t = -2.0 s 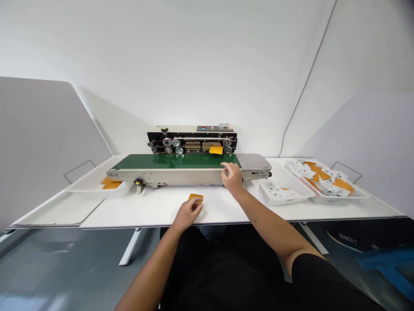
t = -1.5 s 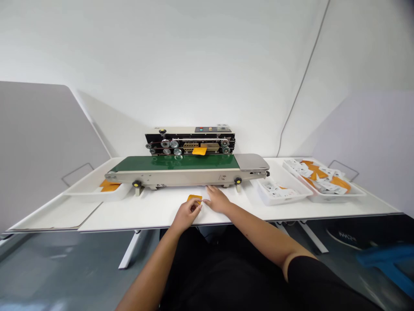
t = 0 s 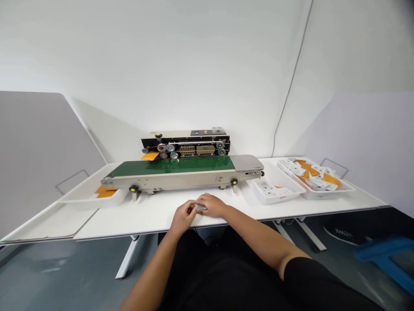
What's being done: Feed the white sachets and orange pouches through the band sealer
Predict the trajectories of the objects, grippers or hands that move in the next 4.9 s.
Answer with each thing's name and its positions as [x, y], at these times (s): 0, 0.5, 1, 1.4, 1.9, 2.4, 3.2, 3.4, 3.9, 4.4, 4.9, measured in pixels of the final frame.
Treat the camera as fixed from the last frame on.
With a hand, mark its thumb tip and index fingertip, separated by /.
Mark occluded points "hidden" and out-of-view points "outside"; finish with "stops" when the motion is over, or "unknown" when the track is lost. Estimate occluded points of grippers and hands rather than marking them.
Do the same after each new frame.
orange pouch: [187, 202] [187, 202] [187, 202] [187, 202] [187, 202] [187, 202] [193, 207] [193, 208] [192, 208] [195, 211] [197, 211]
white sachet: [200, 206] [201, 202] [200, 208] [202, 210] [238, 144] [219, 153] [193, 155] stops
right hand: [197, 212]/[193, 204] [206, 197]/[202, 198] [201, 203]/[199, 203] [203, 206]/[202, 206] [239, 149]/[237, 144] [222, 156]/[220, 154] [201, 205]/[195, 200] [199, 206]/[196, 198] [199, 206]/[195, 199] [200, 206]/[195, 200] [197, 208]/[195, 206]

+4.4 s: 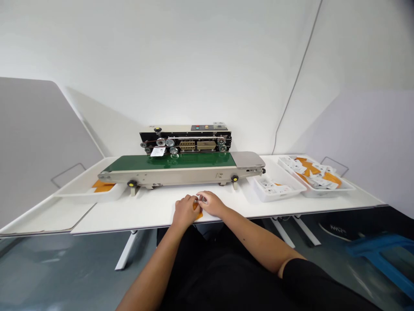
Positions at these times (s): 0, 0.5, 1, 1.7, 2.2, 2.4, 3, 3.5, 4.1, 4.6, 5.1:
orange pouch: [197, 209] [197, 210] [198, 201] [197, 200] [204, 202] [206, 201] [201, 206] [195, 191] [213, 156] [223, 148] [178, 149]
left hand: [198, 205]/[198, 201] [194, 200]/[196, 199] [194, 200]/[194, 196] [191, 199]/[187, 197] [197, 203]/[197, 199] [199, 204]/[198, 200] [198, 204]/[198, 203] [191, 199]/[191, 199] stops
right hand: [200, 203]/[195, 196] [197, 205]/[195, 202] [203, 196]/[203, 199] [201, 198]/[201, 199] [202, 197]/[202, 199] [203, 197]/[203, 199] [200, 200]/[201, 200] [201, 194]/[202, 193] [227, 158]/[227, 159] [230, 151]/[231, 149] [243, 144]/[243, 142]

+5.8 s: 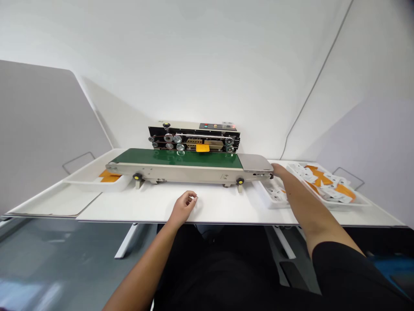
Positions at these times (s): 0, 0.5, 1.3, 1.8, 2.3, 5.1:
bunch of white sachets with an orange pouch: [277, 194] [277, 194] [277, 194] [277, 194] [277, 194] [295, 165]
left hand: [197, 198]/[196, 198] [197, 199]/[197, 199] [201, 199]/[200, 200] [201, 199]/[201, 201] [201, 200]/[201, 202] [201, 203]/[201, 205]

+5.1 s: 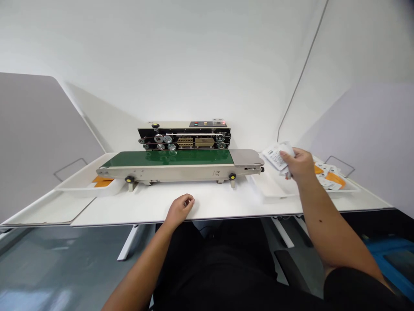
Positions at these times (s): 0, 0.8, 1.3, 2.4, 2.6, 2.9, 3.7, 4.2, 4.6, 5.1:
bunch of white sachets with an orange pouch: [279, 157] [195, 199] [202, 194] [205, 193] stops
white sachet: hidden hidden hidden [217, 206] [217, 206] [217, 206] [217, 206] [220, 206] [216, 204] [226, 201]
left hand: [194, 201]/[194, 203] [194, 204]/[195, 199] [193, 201]/[194, 192] [192, 204]/[197, 195] stops
right hand: [280, 153]/[281, 156] [196, 206]/[200, 196] [209, 206]/[207, 197] [260, 191]/[266, 191] [265, 196]/[268, 195] [263, 185]/[262, 186] [274, 193]/[280, 193] [221, 212]/[215, 204] [213, 207]/[209, 200] [233, 194]/[229, 197]

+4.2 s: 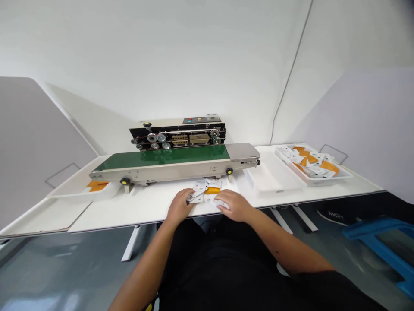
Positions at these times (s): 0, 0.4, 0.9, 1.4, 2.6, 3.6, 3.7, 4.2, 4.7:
white sachet: [219, 202] [214, 200] [225, 196] [210, 196] [194, 196] [193, 197] [193, 197] [197, 201] [197, 202]
left hand: [192, 202]/[195, 192] [193, 201]/[196, 192] [193, 201]/[196, 192] [199, 206]/[199, 190] [186, 195]/[186, 190] [186, 195]/[184, 192] [185, 195]/[183, 192] [189, 197]/[189, 194] [189, 198]/[190, 195]
right hand: [219, 208]/[213, 201] [212, 204]/[207, 196] [230, 189]/[227, 193] [216, 189]/[213, 183] [199, 193]/[196, 189] [199, 193]/[200, 191] [200, 192]/[199, 190] [198, 195]/[195, 194] [198, 195]/[195, 195]

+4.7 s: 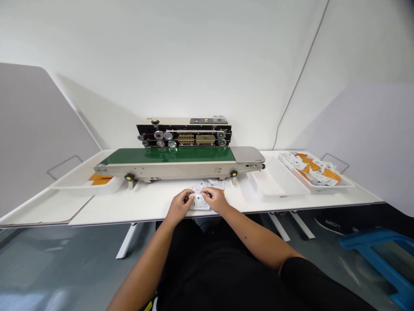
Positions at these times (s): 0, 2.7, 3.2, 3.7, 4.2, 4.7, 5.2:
white sachet: [201, 201] hidden [223, 142] [200, 142] stops

